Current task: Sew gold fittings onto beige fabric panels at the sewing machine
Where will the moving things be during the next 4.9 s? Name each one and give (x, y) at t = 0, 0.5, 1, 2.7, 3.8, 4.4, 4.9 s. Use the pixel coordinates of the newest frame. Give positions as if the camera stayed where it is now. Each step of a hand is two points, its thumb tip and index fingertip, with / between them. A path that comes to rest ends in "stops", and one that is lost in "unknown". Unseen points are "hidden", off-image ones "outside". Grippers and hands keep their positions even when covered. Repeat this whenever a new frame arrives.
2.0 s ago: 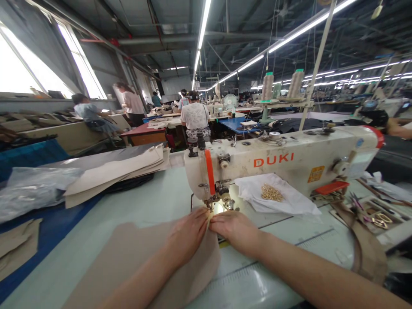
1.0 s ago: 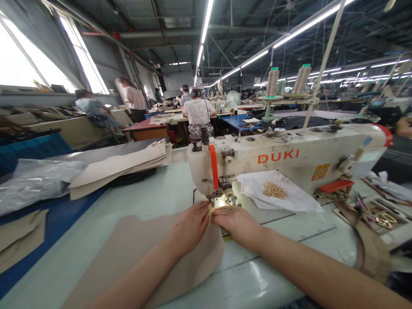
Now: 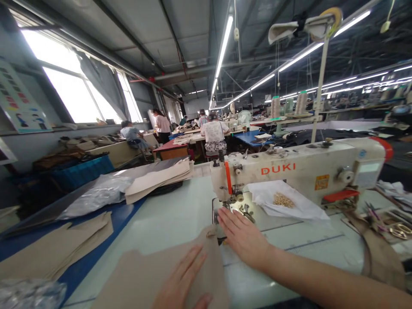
beige fabric panel: (161, 282) (105, 203) (156, 179) (150, 183) stops
beige fabric panel: (51, 249) (51, 249) (51, 249) (144, 272) (177, 269) (193, 274) (181, 278)
left hand: (202, 293)/(207, 253) (97, 227)/(99, 225) (172, 184)/(169, 181) (172, 233)/(177, 230) (134, 270)/(135, 257) outside unknown
right hand: (223, 238)/(217, 219) (226, 244)/(219, 243) (229, 233)/(223, 238) (227, 235)/(225, 242) (223, 250)/(215, 239) (229, 251)/(224, 240) (226, 247)/(220, 240)

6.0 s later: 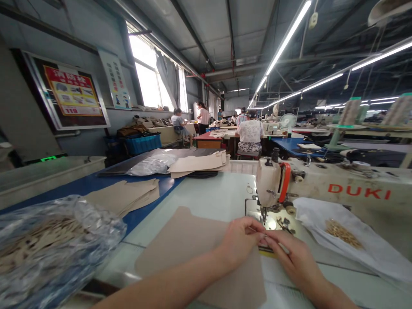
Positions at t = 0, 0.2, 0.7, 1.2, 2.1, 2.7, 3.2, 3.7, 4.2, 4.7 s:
small beige fabric tab: (264, 234) (265, 231) (262, 229) (260, 227) (262, 228) (262, 227) (264, 230) (257, 221) stops
small gold fitting: hidden hidden hidden hidden (324, 222) (321, 222) (280, 221) (260, 221) (258, 225) (259, 226)
left hand: (265, 239)/(265, 234) (263, 235)/(266, 233) (259, 232)/(262, 235) (262, 229)/(257, 231) (262, 230)/(257, 233) (263, 229)/(263, 231) (261, 233)/(265, 236) (254, 224)/(255, 228) (253, 227)/(255, 231) (257, 224)/(254, 224)
right hand: (268, 240)/(261, 236) (269, 235)/(266, 238) (271, 235)/(263, 229) (345, 228)/(342, 228) (334, 225)/(332, 231) (318, 221)/(318, 220) (283, 229)/(284, 224) (262, 223)/(263, 221) (263, 225)/(258, 223) (261, 222)/(262, 224)

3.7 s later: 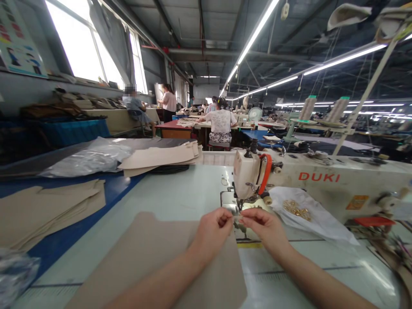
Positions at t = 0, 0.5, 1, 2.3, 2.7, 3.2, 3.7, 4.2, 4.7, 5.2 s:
small beige fabric tab: (234, 218) (234, 220) (236, 220) (232, 230) (233, 229) (235, 224) (234, 223) (234, 222) (235, 226) (229, 222)
small gold fitting: (238, 218) (236, 221) (237, 223) (233, 226) (235, 227) (237, 226) (237, 225) (237, 225) (237, 228) (234, 225)
left hand: (231, 221)/(233, 225) (231, 225)/(233, 228) (236, 222)/(232, 222) (232, 238)/(230, 234) (231, 230)/(229, 228) (237, 226)/(230, 221) (233, 223)/(229, 221) (233, 223)/(233, 226) (231, 228)/(233, 232) (220, 225)/(224, 221)
right hand: (241, 220)/(241, 216) (241, 221)/(236, 219) (240, 219)/(240, 220) (232, 238)/(238, 233) (236, 227)/(239, 232) (239, 224)/(241, 228) (238, 224)/(238, 226) (239, 224)/(237, 226) (241, 231)/(238, 233) (238, 227)/(237, 230)

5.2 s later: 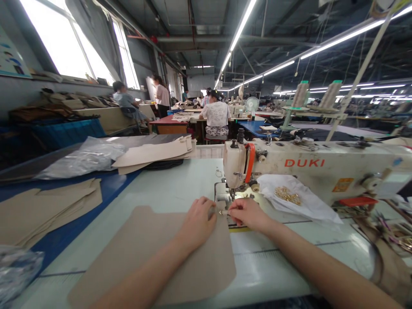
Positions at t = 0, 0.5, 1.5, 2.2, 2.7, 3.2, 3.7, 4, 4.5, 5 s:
beige fabric panel: (161, 253) (157, 261) (159, 260) (160, 259) (162, 253) (163, 253) (164, 251) stops
left hand: (212, 214)/(217, 210) (213, 219)/(218, 215) (218, 215)/(221, 222) (218, 215)/(222, 220) (220, 215)/(221, 221) (221, 216)/(222, 221) (223, 214)/(223, 220) stops
right hand: (230, 215)/(229, 218) (225, 217)/(226, 218) (226, 215)/(227, 219) (235, 241)/(231, 238) (225, 239)/(225, 239) (226, 240)/(224, 238) (226, 236)/(224, 239) (226, 236)/(224, 238) (226, 237)/(224, 238) (226, 229)/(224, 229)

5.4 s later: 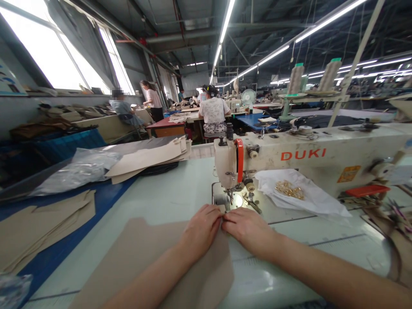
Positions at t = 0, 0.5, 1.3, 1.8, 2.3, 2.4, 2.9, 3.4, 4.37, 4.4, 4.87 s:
beige fabric panel: (158, 264) (176, 244) (177, 240) (179, 244) (176, 247) (176, 245) (179, 240) (177, 241) (156, 288) (158, 287) (68, 120)
left hand: (220, 218)/(224, 222) (230, 205)/(233, 208) (229, 201)/(232, 205) (229, 203)/(233, 205) (227, 208)/(232, 204) (228, 207)/(232, 205) (228, 205)/(232, 202) (228, 205)/(232, 202) outside/(212, 257) outside/(210, 270) (56, 145)/(68, 138)
right hand: (226, 230)/(226, 232) (236, 216)/(233, 216) (234, 214)/(232, 213) (235, 216)/(232, 215) (236, 221)/(235, 221) (236, 221)/(234, 221) (235, 217)/(233, 218) (235, 217)/(233, 219) (238, 224)/(233, 226) stops

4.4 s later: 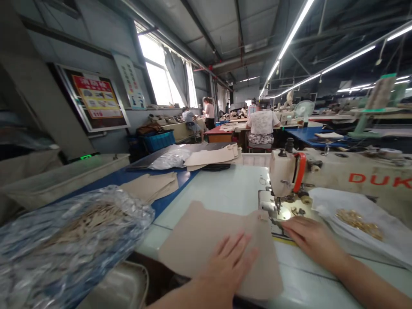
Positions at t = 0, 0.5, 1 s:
beige fabric panel: (219, 245) (191, 127) (211, 154)
left hand: outside/(257, 253) (186, 140)/(187, 136) (218, 163)/(217, 158)

